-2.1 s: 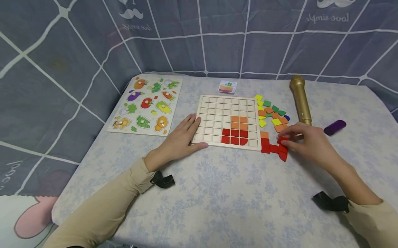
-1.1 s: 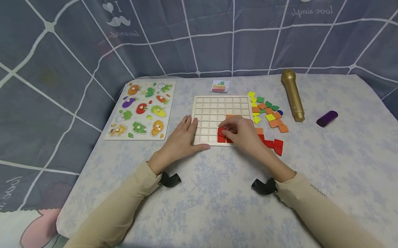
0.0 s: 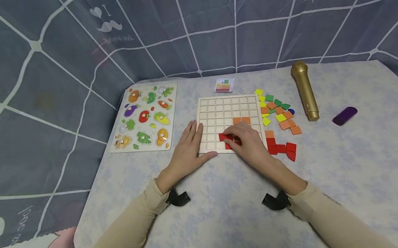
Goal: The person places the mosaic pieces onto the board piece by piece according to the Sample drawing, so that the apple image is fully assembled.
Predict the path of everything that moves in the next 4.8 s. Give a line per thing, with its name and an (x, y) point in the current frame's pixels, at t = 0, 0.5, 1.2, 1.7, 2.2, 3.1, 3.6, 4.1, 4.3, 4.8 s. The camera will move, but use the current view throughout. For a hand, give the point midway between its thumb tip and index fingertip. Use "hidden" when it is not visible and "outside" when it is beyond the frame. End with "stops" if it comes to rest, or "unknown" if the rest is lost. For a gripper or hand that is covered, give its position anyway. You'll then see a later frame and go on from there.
red square tile: (291, 147) (291, 147) (291, 147) (289, 147) (291, 147) (229, 138) (222, 143) (220, 145) stops
right hand: (221, 138) (218, 139) (241, 135) (283, 146) (286, 147) (231, 137) (218, 143) (216, 146) (216, 147) (221, 142)

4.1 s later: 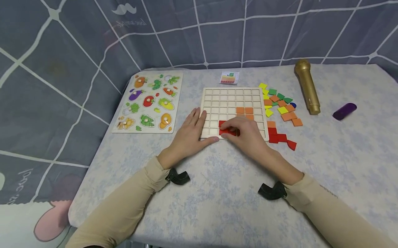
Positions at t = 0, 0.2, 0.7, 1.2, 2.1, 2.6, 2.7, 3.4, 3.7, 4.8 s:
orange square tile: (271, 124) (271, 124) (271, 124) (271, 124) (266, 116) (242, 116) (241, 116) (233, 117) (232, 117) (235, 117)
right hand: (219, 132) (219, 133) (224, 128) (259, 115) (264, 117) (241, 117) (241, 117) (234, 119) (232, 119) (279, 138)

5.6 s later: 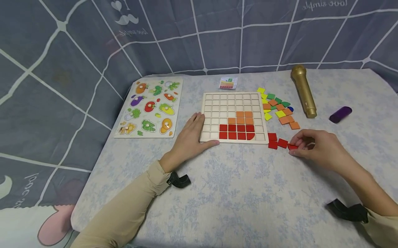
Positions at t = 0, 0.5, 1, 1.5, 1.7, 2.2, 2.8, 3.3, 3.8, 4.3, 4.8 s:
red quarter-circle tile: (292, 147) (294, 147) (268, 132) (219, 131) (215, 132) stops
red square tile: (282, 143) (282, 143) (282, 143) (282, 143) (282, 143) (282, 143) (282, 143) (282, 143) (282, 143) (293, 140) (295, 139)
left hand: (209, 127) (212, 126) (218, 126) stops
right hand: (289, 150) (290, 150) (265, 133) (217, 130) (213, 131) (214, 132) (213, 133) (222, 127) (273, 129) (287, 143) (290, 143)

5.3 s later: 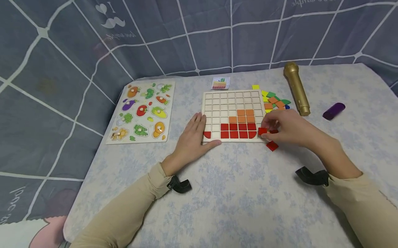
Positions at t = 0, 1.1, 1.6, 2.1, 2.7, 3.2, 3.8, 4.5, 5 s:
red square tile: (262, 132) (216, 134) stops
red square tile: (275, 135) (275, 135) (275, 135) (275, 135) (274, 133) (274, 134) (254, 124) (225, 126) (217, 127)
right hand: (261, 135) (215, 135) (215, 134) (246, 123) (275, 134) (275, 135) (254, 126) (225, 127) (219, 129)

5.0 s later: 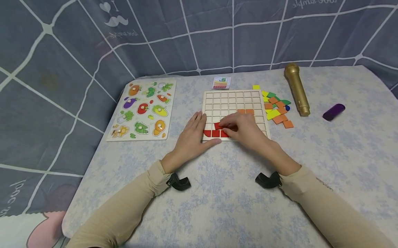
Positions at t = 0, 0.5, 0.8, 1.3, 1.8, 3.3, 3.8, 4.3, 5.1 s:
red square tile: (272, 144) (272, 144) (272, 144) (272, 145) (271, 145) (215, 126) (207, 127) stops
right hand: (219, 128) (216, 127) (216, 126) (244, 129) (269, 145) (211, 127) (204, 127) (224, 116) (265, 105)

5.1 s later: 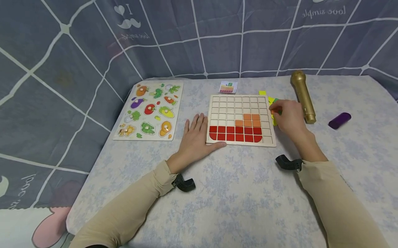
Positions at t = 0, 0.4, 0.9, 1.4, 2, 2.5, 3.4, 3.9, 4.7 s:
orange square tile: (274, 112) (276, 112) (258, 114) (239, 120) (230, 122) stops
orange square tile: (280, 107) (280, 107) (280, 107) (280, 107) (280, 107) (280, 107) (277, 107) (257, 108) (239, 116)
right hand: (271, 110) (276, 105) (257, 108) (237, 119) (228, 124) (240, 116) (276, 105) (258, 107) (239, 117)

